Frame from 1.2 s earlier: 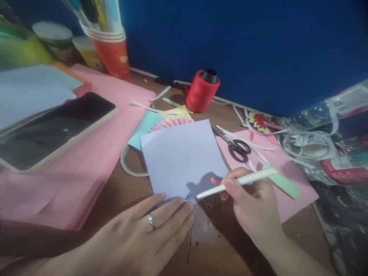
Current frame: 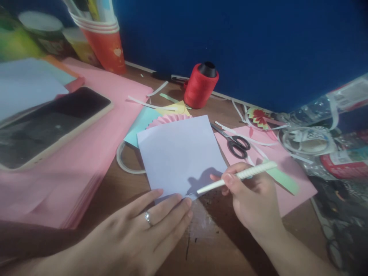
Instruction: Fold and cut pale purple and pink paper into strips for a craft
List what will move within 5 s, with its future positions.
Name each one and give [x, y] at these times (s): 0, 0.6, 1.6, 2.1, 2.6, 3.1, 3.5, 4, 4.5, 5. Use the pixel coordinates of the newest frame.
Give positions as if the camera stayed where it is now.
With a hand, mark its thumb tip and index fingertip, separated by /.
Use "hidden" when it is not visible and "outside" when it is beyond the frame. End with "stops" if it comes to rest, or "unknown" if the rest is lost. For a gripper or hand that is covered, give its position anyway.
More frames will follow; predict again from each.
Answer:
left hand: [157, 249]/[194, 219] [158, 245]/[194, 219] [152, 240]/[192, 218] [160, 252]/[196, 218] [157, 254]/[192, 216] [177, 274]/[194, 218] [178, 270]/[185, 221] [181, 265]/[191, 218] [180, 260]/[192, 215] [180, 259]/[193, 214]
right hand: [223, 174]/[226, 182] [226, 169]/[230, 179] [218, 177]/[220, 183] [217, 176]/[220, 183] [219, 173]/[223, 179] [221, 173]/[225, 180] [215, 173]/[219, 180] [213, 174]/[217, 181] [215, 173]/[218, 179] [217, 171]/[220, 178]

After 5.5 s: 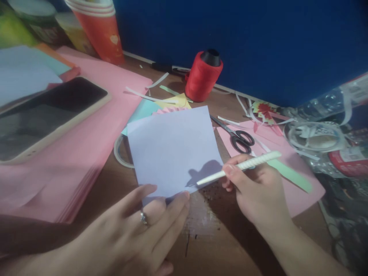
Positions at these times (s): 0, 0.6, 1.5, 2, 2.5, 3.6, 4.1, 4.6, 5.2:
pale purple paper sheet: [173, 151] [173, 152] [164, 155] [164, 155] [164, 155] [163, 154] [162, 155] [163, 156] [158, 155]
white craft knife: [236, 169] [237, 170] [230, 174] [232, 173] [234, 173] [237, 170] [233, 174] stops
left hand: [178, 255]/[191, 208] [179, 259]/[192, 209] [178, 256]/[185, 212] [179, 253]/[185, 208] [177, 255]/[194, 212] [178, 252]/[192, 211] [180, 250]/[191, 209] [177, 251]/[190, 209] [178, 259]/[184, 213]
right hand: [222, 163]/[224, 171] [224, 164]/[227, 170] [215, 170]/[218, 176] [218, 167]/[220, 175] [219, 167]/[221, 175] [223, 164]/[225, 170] [217, 171]/[220, 177] [220, 168]/[223, 175] [218, 171]/[223, 177]

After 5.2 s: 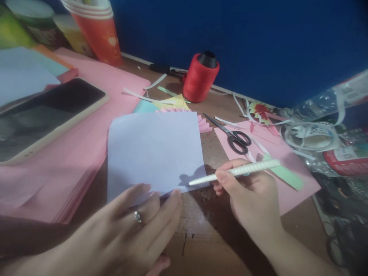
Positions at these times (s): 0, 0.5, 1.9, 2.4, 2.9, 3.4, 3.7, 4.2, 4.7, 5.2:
pale purple paper sheet: [155, 156] [156, 155] [156, 155] [156, 156] [156, 155] [152, 154] [153, 155] [153, 155] [148, 153] [149, 153]
white craft knife: [232, 174] [230, 176] [231, 177] [233, 176] [237, 174] [232, 176] [234, 175] [238, 174] [236, 177] [240, 176]
left hand: [175, 258]/[181, 212] [175, 254]/[187, 209] [175, 251]/[186, 207] [175, 250]/[187, 208] [173, 255]/[184, 213] [175, 250]/[187, 207] [176, 248]/[188, 206] [176, 249]/[188, 207] [177, 250]/[189, 205] [174, 255]/[189, 207]
right hand: [214, 171]/[219, 177] [212, 172]/[216, 177] [214, 172]/[218, 179] [216, 170]/[219, 178] [218, 169]/[221, 176] [215, 172]/[218, 178] [217, 170]/[220, 177] [221, 168]/[223, 175] [217, 172]/[221, 178] [222, 171]/[226, 177]

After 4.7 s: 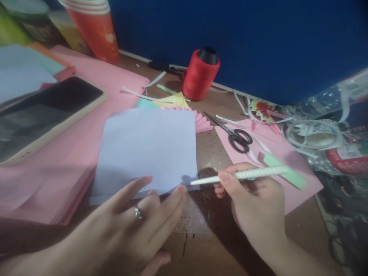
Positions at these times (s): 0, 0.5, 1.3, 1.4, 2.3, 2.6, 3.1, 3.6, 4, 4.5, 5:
pale purple paper sheet: [148, 153] [148, 152] [147, 152] [147, 152] [148, 152] [148, 145] [167, 157] hidden hidden hidden hidden
white craft knife: [237, 176] [241, 175] [245, 174] [246, 174] [280, 170] [245, 153] [248, 151] hidden hidden hidden hidden
left hand: [177, 250]/[190, 205] [175, 256]/[189, 207] [176, 254]/[189, 207] [176, 251]/[189, 205] [163, 221]/[188, 204] [142, 192]/[160, 193] [143, 191]/[150, 196] unknown
right hand: [218, 171]/[222, 178] [223, 170]/[227, 177] [227, 166]/[230, 175] [228, 166]/[232, 175] [261, 160]/[263, 169] [238, 161]/[240, 144] [259, 156]/[237, 152] unknown

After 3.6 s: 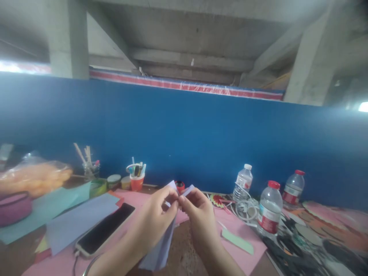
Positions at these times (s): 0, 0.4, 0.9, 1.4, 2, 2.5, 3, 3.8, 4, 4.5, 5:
pale purple paper sheet: [161, 238] [174, 241] [167, 240] [158, 235] [157, 233] [155, 233] [148, 237] [168, 248] stops
pale purple paper strip: [187, 192] [194, 204] [193, 226] [184, 201] [185, 202] [184, 202] [190, 194] [178, 201] [176, 204] [172, 208] [175, 216]
left hand: [178, 199]/[178, 205] [174, 219]/[181, 200] [162, 210]/[166, 202] [157, 194]/[160, 192] [158, 191]/[158, 191] [155, 193]/[158, 187] [150, 194]/[152, 188] [178, 198]/[181, 198] [177, 197]/[176, 199] [168, 188]/[168, 192] [174, 194]/[174, 198]
right hand: [180, 196]/[181, 199] [191, 199]/[190, 197] [184, 208]/[185, 205] [183, 206]/[187, 207] [184, 204]/[186, 209] [184, 205]/[190, 210] [191, 197]/[193, 204] [179, 207]/[177, 214] [176, 210]/[175, 217] [173, 215]/[174, 222] [173, 210]/[171, 213]

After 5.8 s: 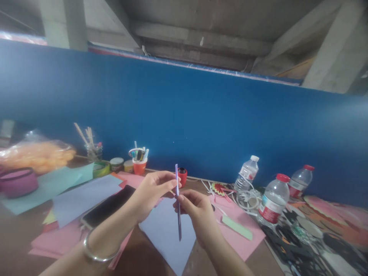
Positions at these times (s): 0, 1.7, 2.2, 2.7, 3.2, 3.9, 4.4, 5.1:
white craft knife: hidden hidden [200, 208] [192, 182] [194, 181] [198, 189] stops
pale purple paper strip: [178, 202] hidden [161, 184] [161, 186] [162, 188] stops
right hand: [177, 195]/[173, 199] [186, 194]/[183, 200] [196, 204]/[197, 203] [196, 184]/[192, 186] [198, 183]/[193, 189] [196, 185]/[194, 185] [199, 182]/[196, 193] [200, 183]/[196, 192]

